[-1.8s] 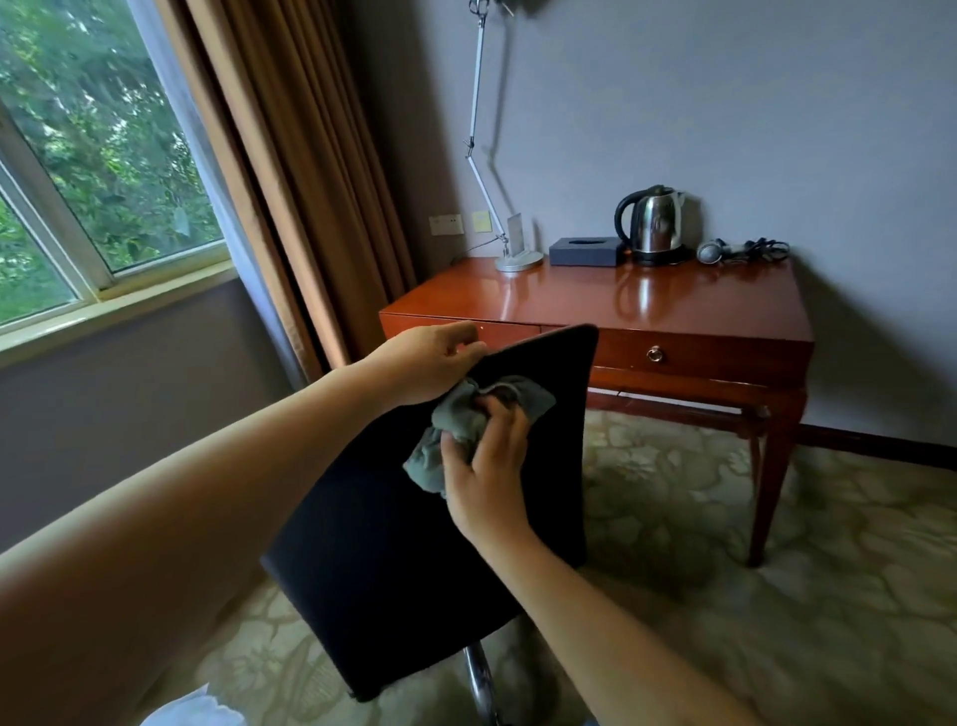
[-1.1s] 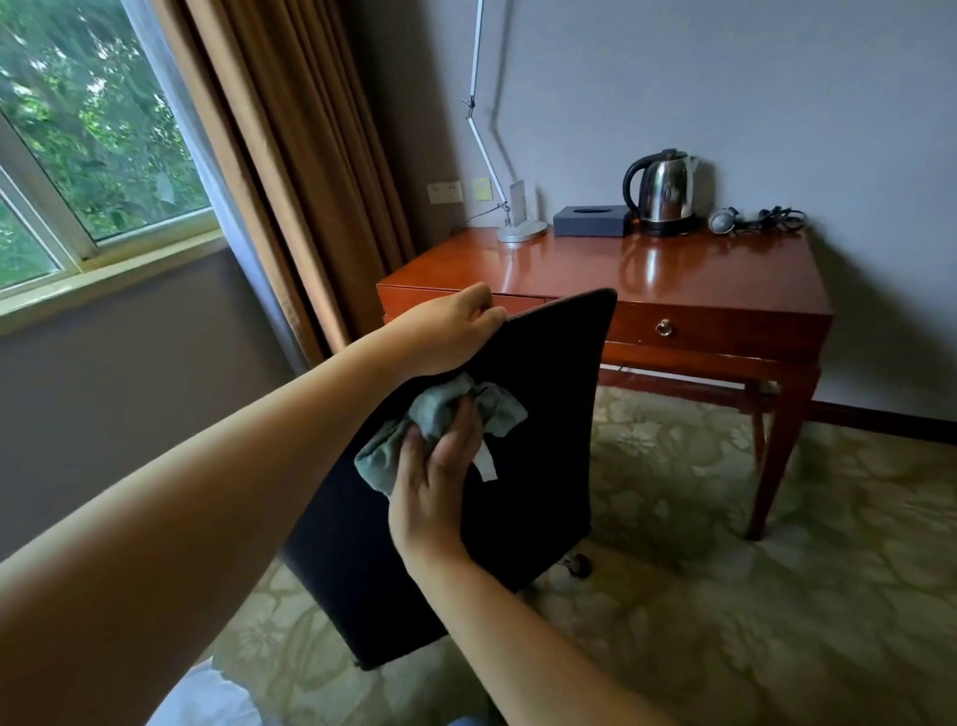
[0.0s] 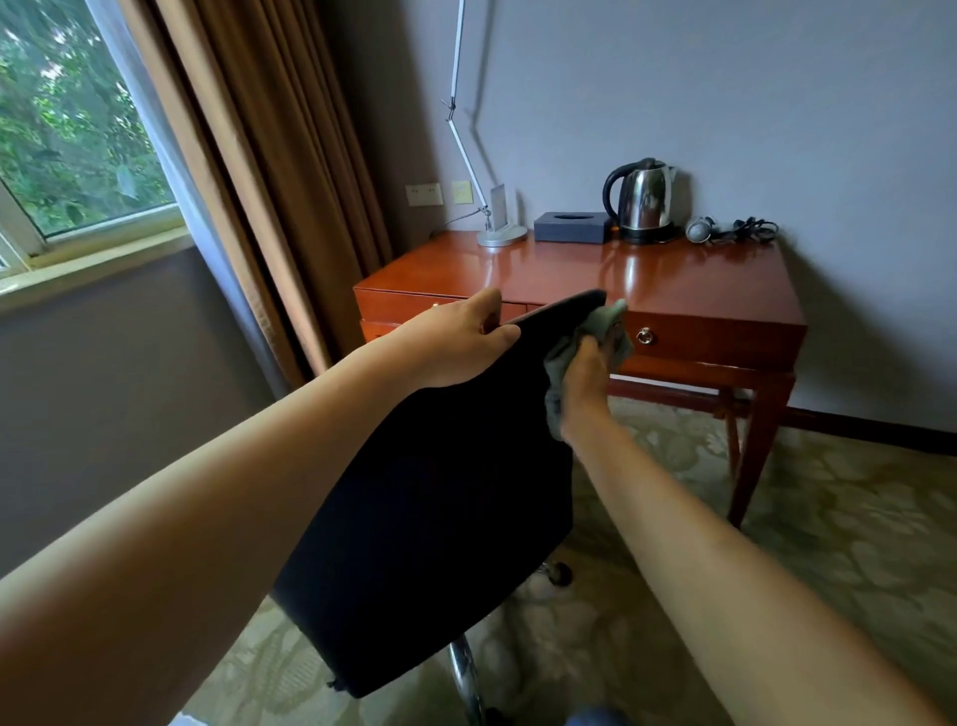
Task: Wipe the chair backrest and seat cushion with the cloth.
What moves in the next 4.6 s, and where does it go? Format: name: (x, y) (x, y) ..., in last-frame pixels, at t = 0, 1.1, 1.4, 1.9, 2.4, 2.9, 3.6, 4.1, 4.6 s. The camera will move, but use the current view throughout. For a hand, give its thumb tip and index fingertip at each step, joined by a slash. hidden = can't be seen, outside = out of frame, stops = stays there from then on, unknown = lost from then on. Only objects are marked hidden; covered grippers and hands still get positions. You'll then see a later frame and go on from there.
green cleaning cloth: (580, 352) (471, 429) (233, 549) (415, 452) (270, 557) (221, 513) (239, 530) (285, 589) (272, 514)
black swivel office chair: (441, 494) (379, 535) (391, 531) (364, 537) (367, 530) (366, 524) (361, 522) (327, 535) (358, 526)
left hand: (520, 324)/(494, 331) (370, 393)/(348, 378) (346, 403)/(318, 392) (352, 397)/(334, 389) (320, 407)/(306, 397) (326, 399)/(314, 390) (327, 399)/(311, 386) (306, 418)/(291, 390) (156, 557)/(147, 525)
right hand: (574, 339)/(579, 323) (457, 409)/(498, 393) (215, 565)/(222, 528) (399, 478)/(397, 451) (263, 603)/(237, 599) (155, 550)/(145, 553) (205, 564)/(183, 572) (299, 606)/(288, 615) (286, 543)/(249, 542)

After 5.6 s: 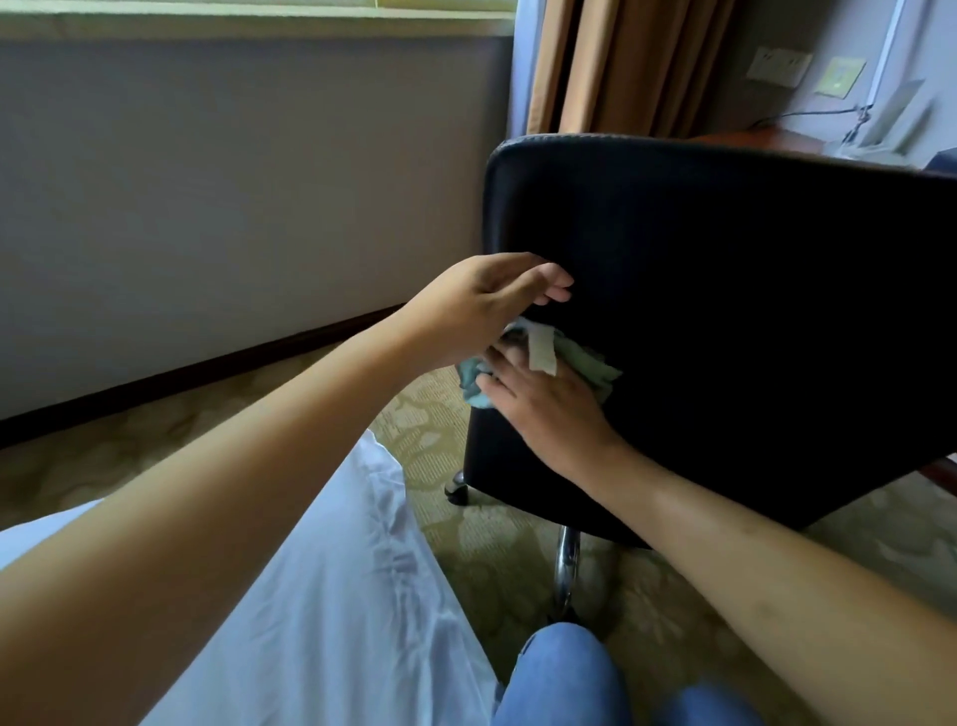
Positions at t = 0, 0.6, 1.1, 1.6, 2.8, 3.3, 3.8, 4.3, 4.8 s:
green cleaning cloth: (538, 359) (549, 398) (542, 435) (548, 361) (484, 446) (509, 411) (716, 298) (638, 405) (592, 485)
black swivel office chair: (695, 344) (669, 325) (662, 338) (690, 343) (592, 310) (625, 305) (695, 386) (715, 355) (675, 324)
left hand: (551, 268)/(565, 285) (542, 265)/(565, 281) (533, 261)/(557, 279) (564, 260)/(580, 294) (533, 281)/(561, 292) (530, 288)/(556, 299) (554, 255)/(574, 284) (607, 315)/(632, 321) (611, 362)/(632, 361)
right hand: (509, 387)/(493, 373) (559, 435)/(536, 419) (553, 479)/(537, 466) (527, 388)/(501, 364) (491, 482)/(482, 457) (515, 447)/(504, 436) (717, 332)/(672, 303) (643, 438)/(608, 412) (622, 531)/(611, 523)

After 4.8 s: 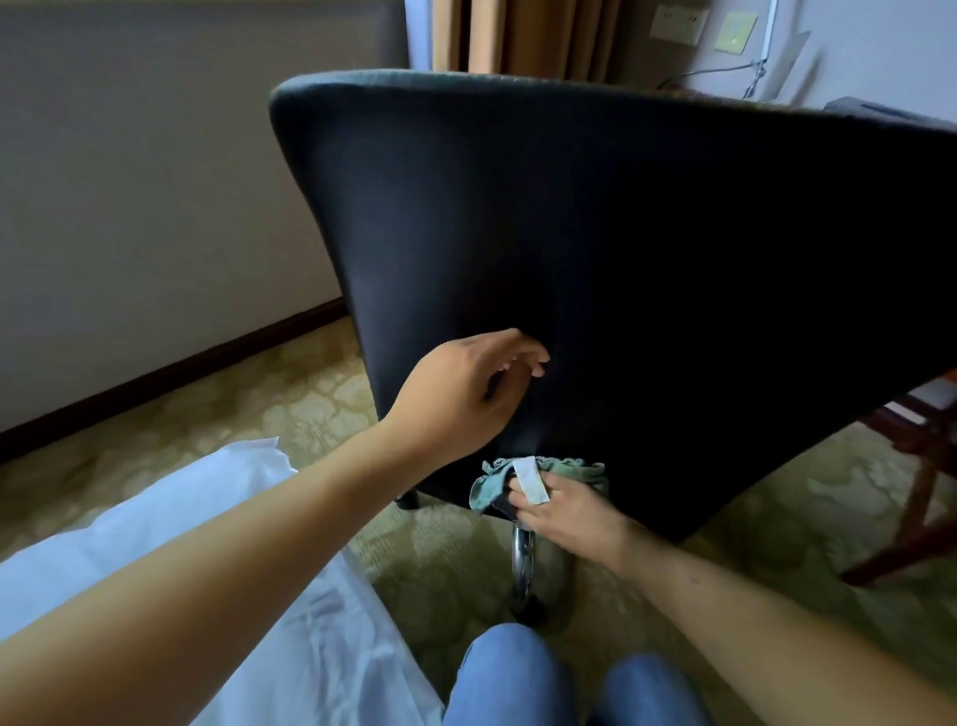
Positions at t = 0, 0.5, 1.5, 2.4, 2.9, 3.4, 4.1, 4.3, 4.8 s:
green cleaning cloth: (531, 481) (649, 376) (680, 446) (851, 357) hidden hidden (818, 381) (728, 440) (876, 316)
black swivel office chair: (583, 307) (616, 372) (638, 338) (704, 385) (712, 356) (678, 327) (694, 316) (703, 290) (699, 305)
left hand: (518, 358)/(542, 354) (560, 371)/(575, 351) (697, 414)/(721, 396) (848, 416)/(878, 371) (886, 422)/(862, 371) (767, 410)/(798, 377) (827, 414)/(846, 389) (818, 405)/(837, 377) (819, 404)/(828, 378)
right hand: (566, 525)/(553, 519) (645, 419)/(596, 398) (631, 500)/(618, 459) (762, 397)/(762, 355) unknown

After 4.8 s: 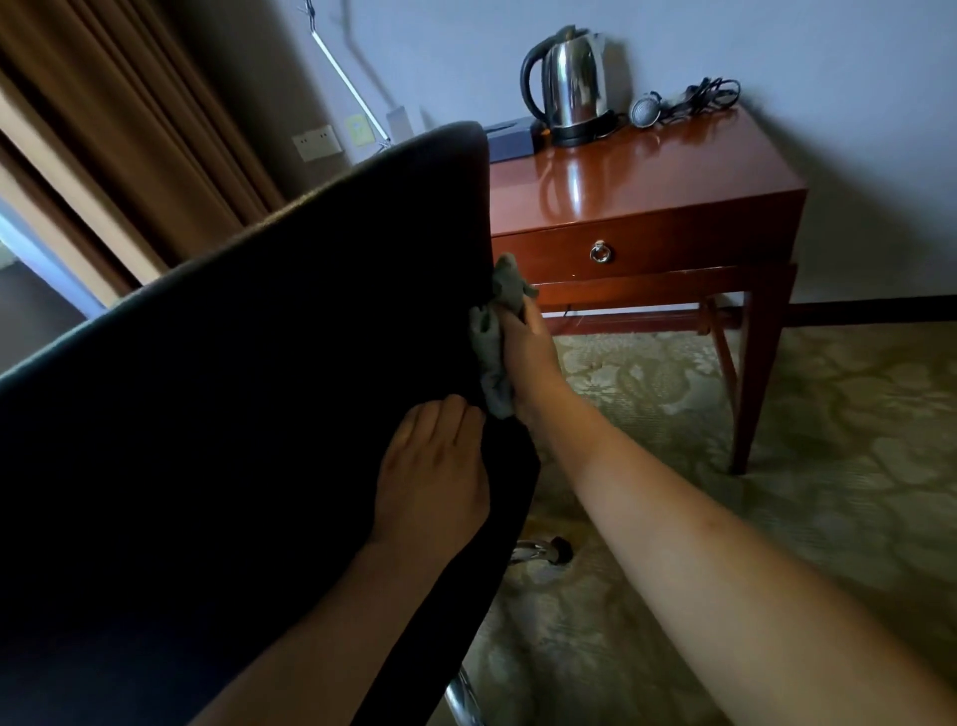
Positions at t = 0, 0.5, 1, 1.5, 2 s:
green cleaning cloth: (496, 329) (517, 368) (519, 418) (510, 416) (504, 413)
black swivel office chair: (292, 457) (321, 405) (303, 409) (362, 412) (376, 406)
left hand: (471, 458)/(469, 425) (507, 443)/(505, 397) (513, 476)/(505, 426) (527, 455)/(510, 422) (510, 422)/(486, 400)
right hand: (495, 312)/(491, 292) (517, 366)/(516, 348) (505, 434)/(502, 430) unknown

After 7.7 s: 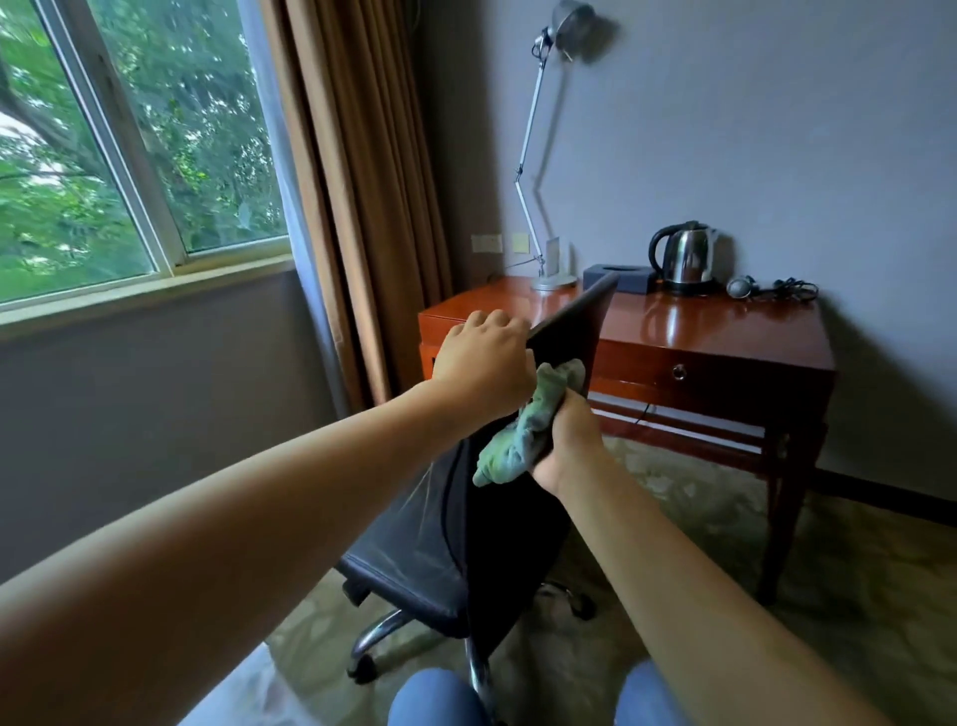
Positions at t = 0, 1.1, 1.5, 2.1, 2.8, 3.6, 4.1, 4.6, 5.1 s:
green cleaning cloth: (526, 427) (595, 410) (598, 413) (604, 408) (431, 445) (284, 361) (222, 325) (209, 359) (232, 325)
black swivel office chair: (493, 501) (508, 482) (479, 496) (413, 522) (372, 535) (319, 456) (297, 422) (311, 421) (311, 415)
left hand: (526, 349)/(525, 321) (483, 365)/(517, 322) (340, 393)/(373, 349) (453, 388)/(446, 337) (312, 365)/(315, 363) unknown
right hand: (538, 358)/(519, 378) (618, 365)/(601, 373) (616, 370)/(604, 373) (632, 366)/(620, 372) (416, 393)/(409, 419) unknown

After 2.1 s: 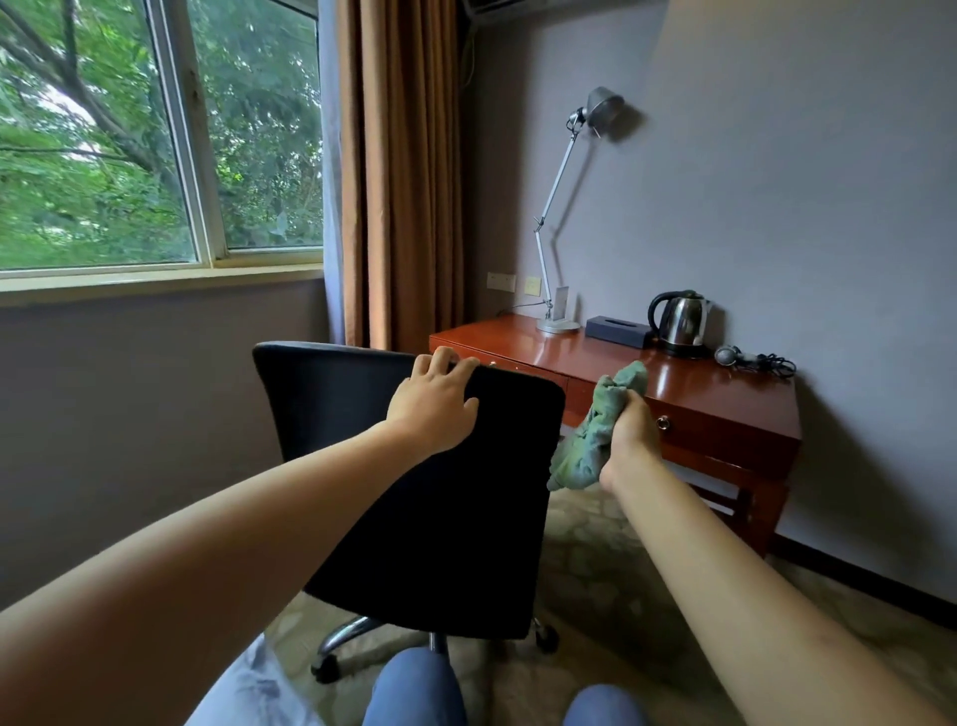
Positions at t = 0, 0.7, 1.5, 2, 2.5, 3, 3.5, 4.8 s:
green cleaning cloth: (595, 428) (452, 438) (333, 355) (281, 319) (267, 345) (284, 320) (276, 312) (297, 329)
black swivel office chair: (426, 501) (389, 508) (346, 441) (326, 411) (340, 412) (337, 408) (351, 360) (366, 344)
left hand: (475, 396)/(474, 355) (366, 360)/(363, 360) unknown
right hand: (621, 399)/(611, 400) (447, 395)/(437, 415) unknown

